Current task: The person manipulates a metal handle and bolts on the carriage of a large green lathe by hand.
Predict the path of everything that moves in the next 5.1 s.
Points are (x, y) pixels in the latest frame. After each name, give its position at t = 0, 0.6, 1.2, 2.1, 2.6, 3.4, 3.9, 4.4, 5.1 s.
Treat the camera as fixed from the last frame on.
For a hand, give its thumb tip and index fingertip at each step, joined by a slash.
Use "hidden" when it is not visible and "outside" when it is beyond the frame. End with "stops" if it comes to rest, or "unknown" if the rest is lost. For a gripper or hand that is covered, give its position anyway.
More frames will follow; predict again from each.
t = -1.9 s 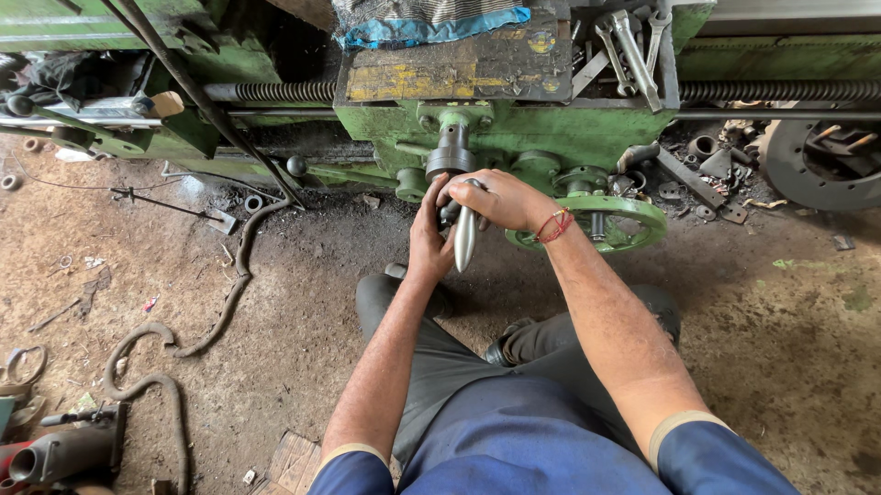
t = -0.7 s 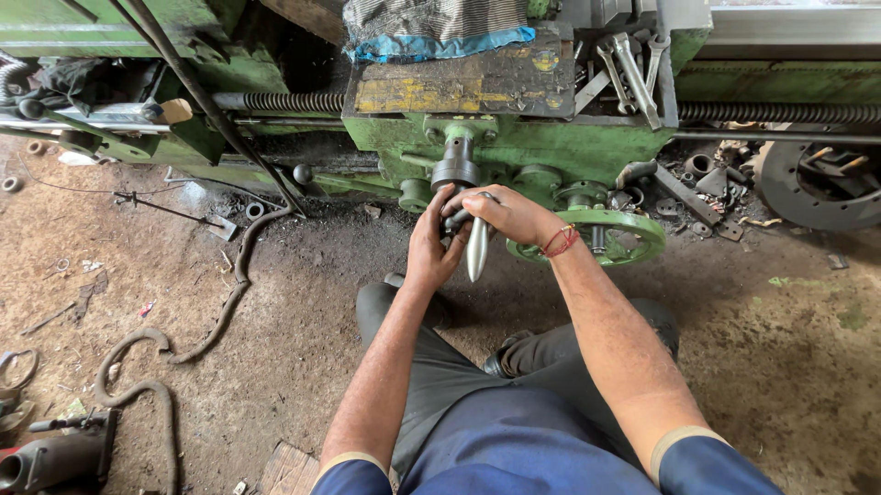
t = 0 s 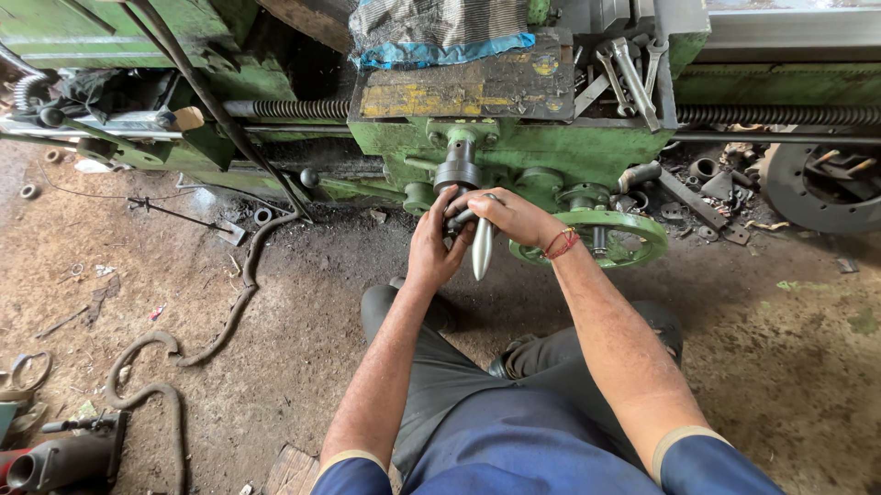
left hand: (474, 227)/(450, 186) (473, 227)/(453, 186) (474, 228)/(453, 186) (473, 225)/(454, 186) (453, 239)/(453, 186) (464, 211)/(474, 215) (466, 209)/(472, 210) (466, 208)/(459, 198) (469, 210)/(440, 190)
right hand: (474, 202)/(453, 213) (478, 206)/(454, 214) (482, 207)/(454, 214) (487, 210)/(458, 212) (495, 208)/(460, 213) (490, 214)/(479, 211) (485, 217)/(487, 229) (487, 216)/(485, 231) (493, 217)/(472, 228)

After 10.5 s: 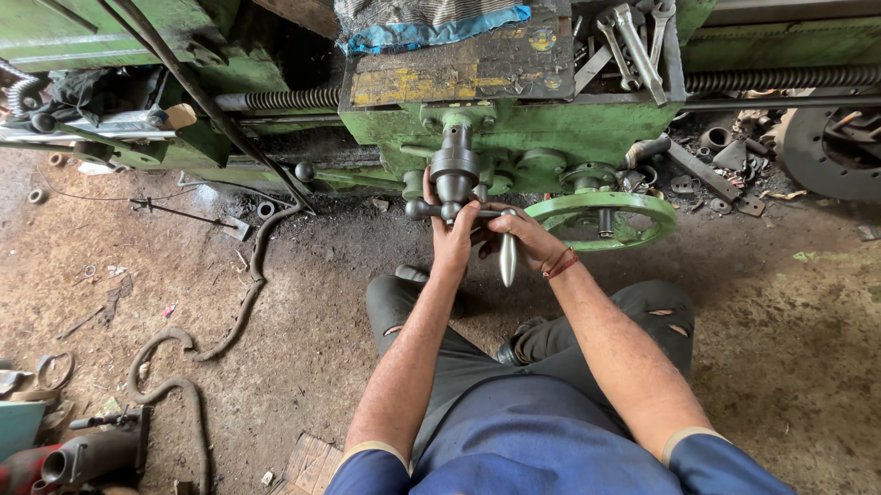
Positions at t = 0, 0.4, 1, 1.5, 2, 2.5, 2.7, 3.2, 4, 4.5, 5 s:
left hand: (474, 206)/(423, 173) (475, 207)/(425, 175) (474, 207)/(423, 174) (473, 210)/(423, 172) (475, 210)/(432, 175) (479, 210)/(453, 182) (478, 209)/(447, 182) (475, 206)/(436, 178) (467, 208)/(423, 167) stops
right hand: (492, 222)/(470, 210) (493, 221)/(469, 216) (496, 220)/(471, 222) (525, 206)/(505, 207) (483, 173)/(431, 151) (485, 186)/(440, 151) (476, 200)/(468, 156) (487, 216)/(474, 213) (470, 234)/(478, 229) stops

